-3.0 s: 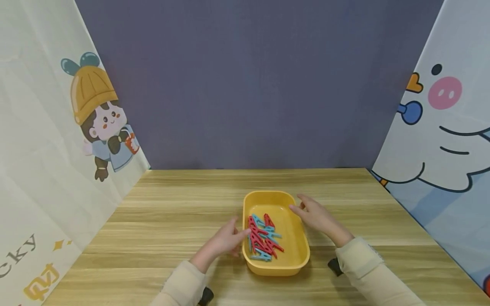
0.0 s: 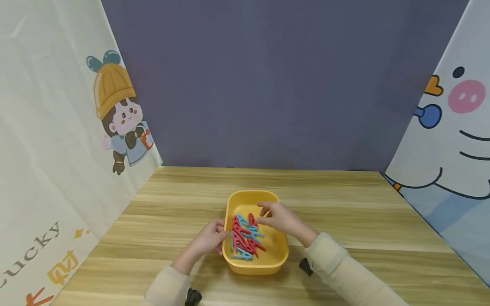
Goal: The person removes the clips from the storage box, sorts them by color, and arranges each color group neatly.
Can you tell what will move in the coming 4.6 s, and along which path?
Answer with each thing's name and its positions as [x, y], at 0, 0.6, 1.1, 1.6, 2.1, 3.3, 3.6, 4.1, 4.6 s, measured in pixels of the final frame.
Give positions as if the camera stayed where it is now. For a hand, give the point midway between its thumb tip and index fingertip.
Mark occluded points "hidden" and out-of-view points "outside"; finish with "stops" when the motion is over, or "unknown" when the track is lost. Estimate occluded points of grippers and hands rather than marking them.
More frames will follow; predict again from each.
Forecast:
left hand: [229, 232] [222, 232] [217, 232] [212, 233] [209, 233] stops
right hand: [259, 214] [247, 217] [242, 218] [237, 220] [232, 221] [226, 226] [225, 228] [224, 232] [223, 235]

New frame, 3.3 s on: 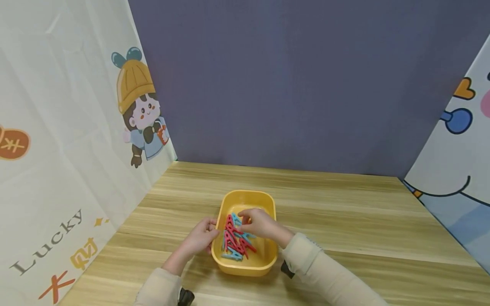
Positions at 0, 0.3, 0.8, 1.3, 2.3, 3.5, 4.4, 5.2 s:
red plastic clothes clip: [230, 238] [230, 238] [230, 238] [230, 238] [230, 236] [231, 235] [236, 226] [244, 215]
right hand: [239, 224] [238, 226] [236, 230] [235, 233] [231, 237] [232, 236] [237, 227] [246, 220]

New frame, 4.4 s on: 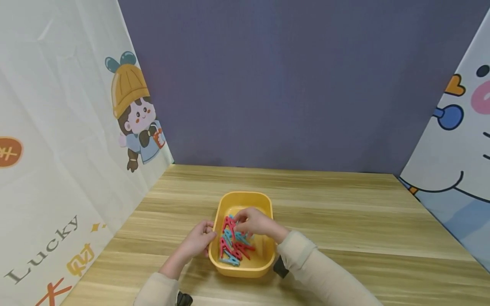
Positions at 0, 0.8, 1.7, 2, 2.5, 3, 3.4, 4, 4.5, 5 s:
red plastic clothes clip: [234, 227] [241, 216] [249, 210] [251, 206] [258, 202] [265, 199] [271, 196] [280, 196] [286, 197] [289, 199]
right hand: [235, 228] [243, 221] [251, 213] [253, 210] [261, 205] [268, 202] [273, 199] [283, 198] [289, 200] [292, 203]

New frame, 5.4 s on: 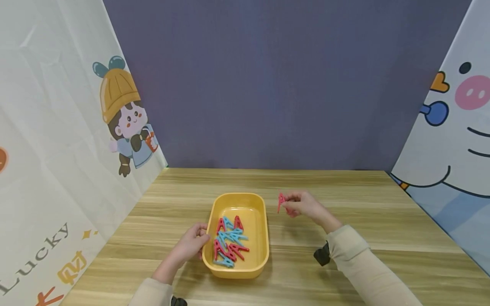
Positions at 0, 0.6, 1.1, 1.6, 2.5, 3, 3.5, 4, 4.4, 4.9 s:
red plastic clothes clip: [282, 201] [282, 203] [282, 206] [281, 206] [281, 210] [281, 211] [281, 213] [281, 216] [281, 217] [282, 220]
right hand: [285, 205] [285, 206] [286, 208] [285, 209] [285, 212] [285, 214] stops

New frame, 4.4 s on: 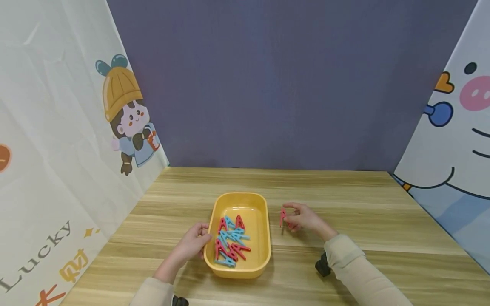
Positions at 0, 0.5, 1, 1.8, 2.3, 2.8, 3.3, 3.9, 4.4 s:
red plastic clothes clip: [283, 218] [283, 220] [284, 222] [285, 225] [284, 226] stops
right hand: [286, 214] [285, 217] [286, 220] [285, 224] [285, 224] [285, 224] [288, 221] [288, 214] [286, 208]

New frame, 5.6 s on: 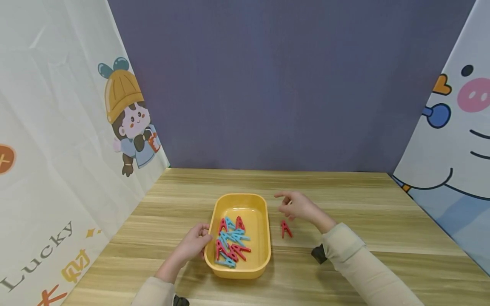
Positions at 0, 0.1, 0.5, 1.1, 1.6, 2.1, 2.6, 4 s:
right hand: [279, 203] [278, 203] [273, 203] [266, 205] [259, 209] [255, 215] [250, 221] [241, 238]

